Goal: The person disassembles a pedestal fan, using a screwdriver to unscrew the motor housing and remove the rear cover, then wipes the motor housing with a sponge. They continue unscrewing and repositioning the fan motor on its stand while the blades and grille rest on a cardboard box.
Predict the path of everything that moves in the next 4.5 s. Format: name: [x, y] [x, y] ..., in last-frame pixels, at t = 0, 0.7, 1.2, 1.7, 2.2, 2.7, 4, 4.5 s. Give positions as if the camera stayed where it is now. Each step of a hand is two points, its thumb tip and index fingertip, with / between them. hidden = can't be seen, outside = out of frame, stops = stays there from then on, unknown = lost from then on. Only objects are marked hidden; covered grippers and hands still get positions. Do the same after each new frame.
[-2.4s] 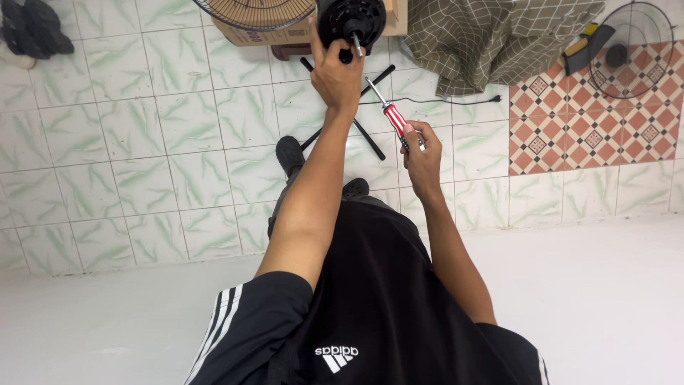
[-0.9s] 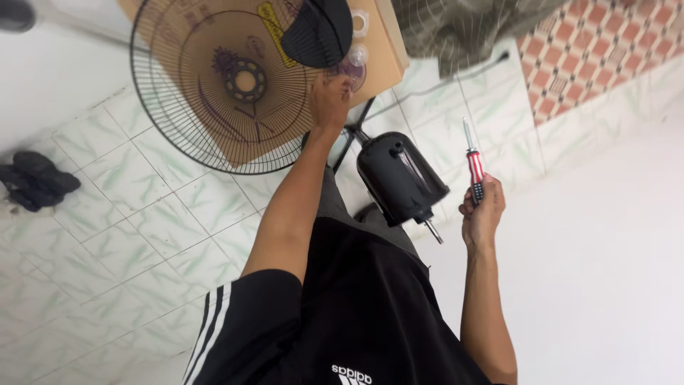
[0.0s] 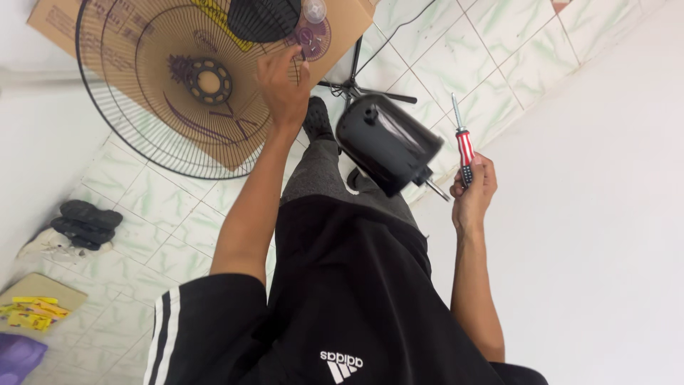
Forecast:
red and white flag-pattern screwdriver: [464, 144] [423, 180] [416, 163] [430, 178] [422, 177] [414, 184] [401, 179] [395, 180]
black fan motor on pedestal stand: [387, 144] [379, 132] [374, 107] [374, 104] [373, 101] [372, 94] [366, 94] [365, 88]
left hand: [308, 64]/[299, 47] [399, 165]/[360, 121] [389, 142]/[348, 91] [390, 139]/[348, 86] [386, 136]/[350, 86] [386, 137]/[357, 75] [374, 136]/[352, 69] [372, 130]/[347, 64]
right hand: [479, 157]/[467, 155] [442, 189]/[432, 183] [433, 175]/[426, 170] [435, 193]/[440, 176] [431, 191]/[435, 178] [419, 202]/[422, 184] [402, 199]/[417, 182] [393, 197]/[407, 180]

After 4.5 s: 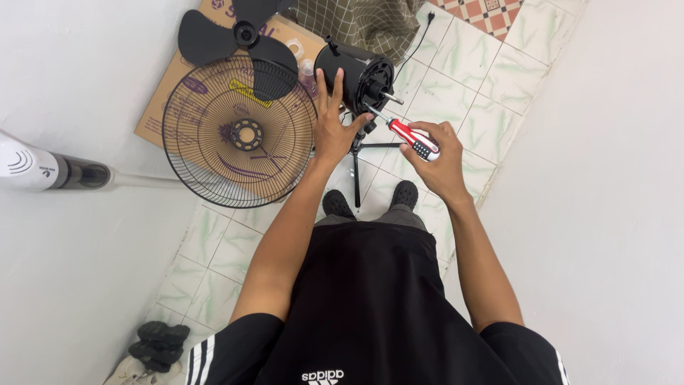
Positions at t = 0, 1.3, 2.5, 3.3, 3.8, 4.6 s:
red and white flag-pattern screwdriver: [401, 130] [415, 127] [418, 124] [418, 128] [420, 139] [414, 150]
left hand: [374, 117]/[338, 70] [376, 118]/[338, 79] [372, 115]/[335, 88] [376, 119]/[337, 92] [377, 123]/[340, 91] [363, 138]/[344, 99]
right hand: [405, 146]/[411, 128] [425, 140]/[425, 122] [430, 128]/[421, 123] [431, 133]/[425, 131] [425, 156]/[430, 138] [423, 165]/[427, 154]

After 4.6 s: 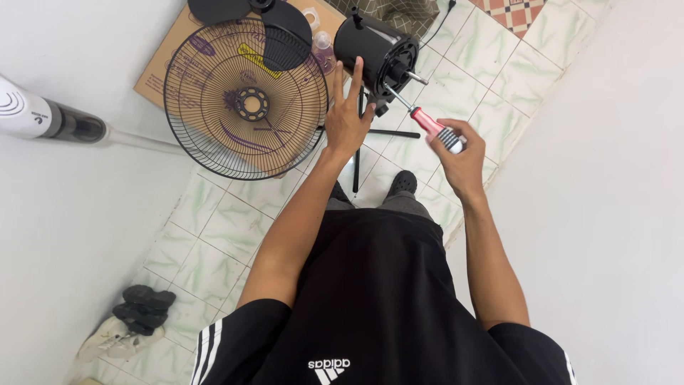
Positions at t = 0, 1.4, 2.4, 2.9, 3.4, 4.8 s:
red and white flag-pattern screwdriver: [424, 120] [420, 120] [424, 109] [430, 101] [429, 101] [432, 107]
black fan motor on pedestal stand: [375, 53] [373, 53] [376, 53] [379, 52] [380, 51] [392, 53]
left hand: [372, 106]/[358, 61] [374, 113]/[355, 61] [387, 98]/[342, 80] [394, 95]/[358, 91] [390, 95]/[366, 94] [396, 90]/[390, 85]
right hand: [432, 136]/[437, 125] [431, 134]/[429, 133] [433, 123]/[445, 108] [443, 115]/[445, 107] [443, 110]/[437, 103] [441, 127]/[443, 107]

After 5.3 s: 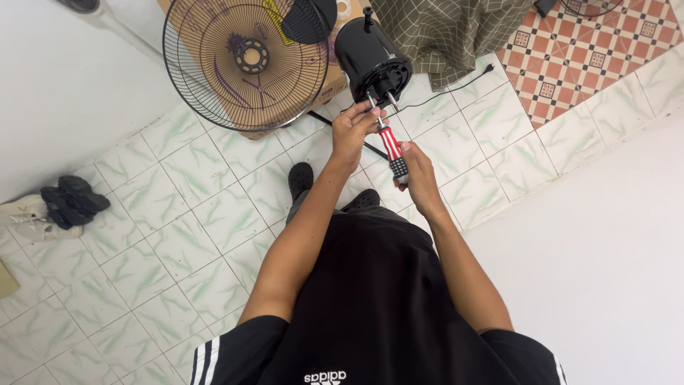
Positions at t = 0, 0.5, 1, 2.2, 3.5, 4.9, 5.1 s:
red and white flag-pattern screwdriver: [389, 140] [395, 140] [398, 135] [400, 138] [426, 157] [412, 190] [410, 186]
left hand: [376, 110]/[376, 103] [379, 112]/[381, 105] [376, 109]/[381, 101] [377, 110]/[384, 101] [314, 115]/[324, 112] [339, 65]/[338, 58] [337, 71]/[342, 53]
right hand: [406, 145]/[390, 150] [394, 157]/[397, 148] [399, 153]/[408, 141] [396, 160]/[405, 149] [435, 172]/[435, 168] [408, 205]/[412, 204] [408, 200]/[410, 199]

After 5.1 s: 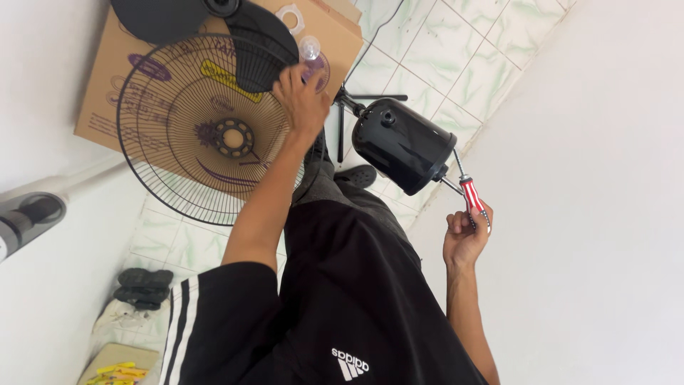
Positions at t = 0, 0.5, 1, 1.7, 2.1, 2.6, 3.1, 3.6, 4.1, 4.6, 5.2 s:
red and white flag-pattern screwdriver: [469, 191] [471, 176] [517, 163] [574, 151] [580, 169] [519, 153] [420, 110] [343, 110] [279, 101] [267, 101] [270, 112]
black fan motor on pedestal stand: [404, 145] [402, 145] [415, 126] [522, 109] [570, 56] stops
left hand: [327, 94]/[322, 73] [386, 159]/[380, 143] [417, 131]/[389, 107] [489, 121]/[466, 90] [522, 95]/[514, 58] [464, 103]/[454, 59] [306, 143]/[283, 133] [269, 173]/[250, 171] [272, 190]/[251, 189] [280, 202]/[260, 200] [291, 198]/[273, 190]
right hand: [476, 210]/[475, 203] [479, 194]/[477, 190] [529, 179]/[527, 172] [584, 169]/[581, 162] [590, 188]/[586, 179] [536, 167]/[526, 157] [439, 126]/[429, 111] [361, 126]/[351, 107] [278, 119]/[277, 97] [265, 119]/[263, 93] [273, 123]/[273, 101]

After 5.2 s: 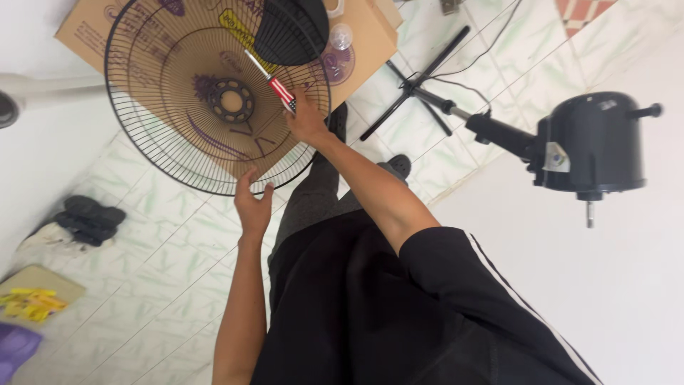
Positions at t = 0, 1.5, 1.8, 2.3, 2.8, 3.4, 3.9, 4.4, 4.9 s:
red and white flag-pattern screwdriver: [278, 89] [384, 132] [369, 90] [351, 44] stops
left hand: [271, 182]/[255, 168] [338, 57]/[340, 54] [343, 64]/[342, 57] [314, 95]/[311, 84] [304, 128]/[301, 116] [481, 117]/[486, 99] outside outside outside
right hand: [277, 101]/[284, 79] [378, 148]/[379, 137] [358, 96]/[370, 87] [337, 64]/[360, 34] [349, 101]/[370, 75] [543, 192]/[555, 183] outside outside outside

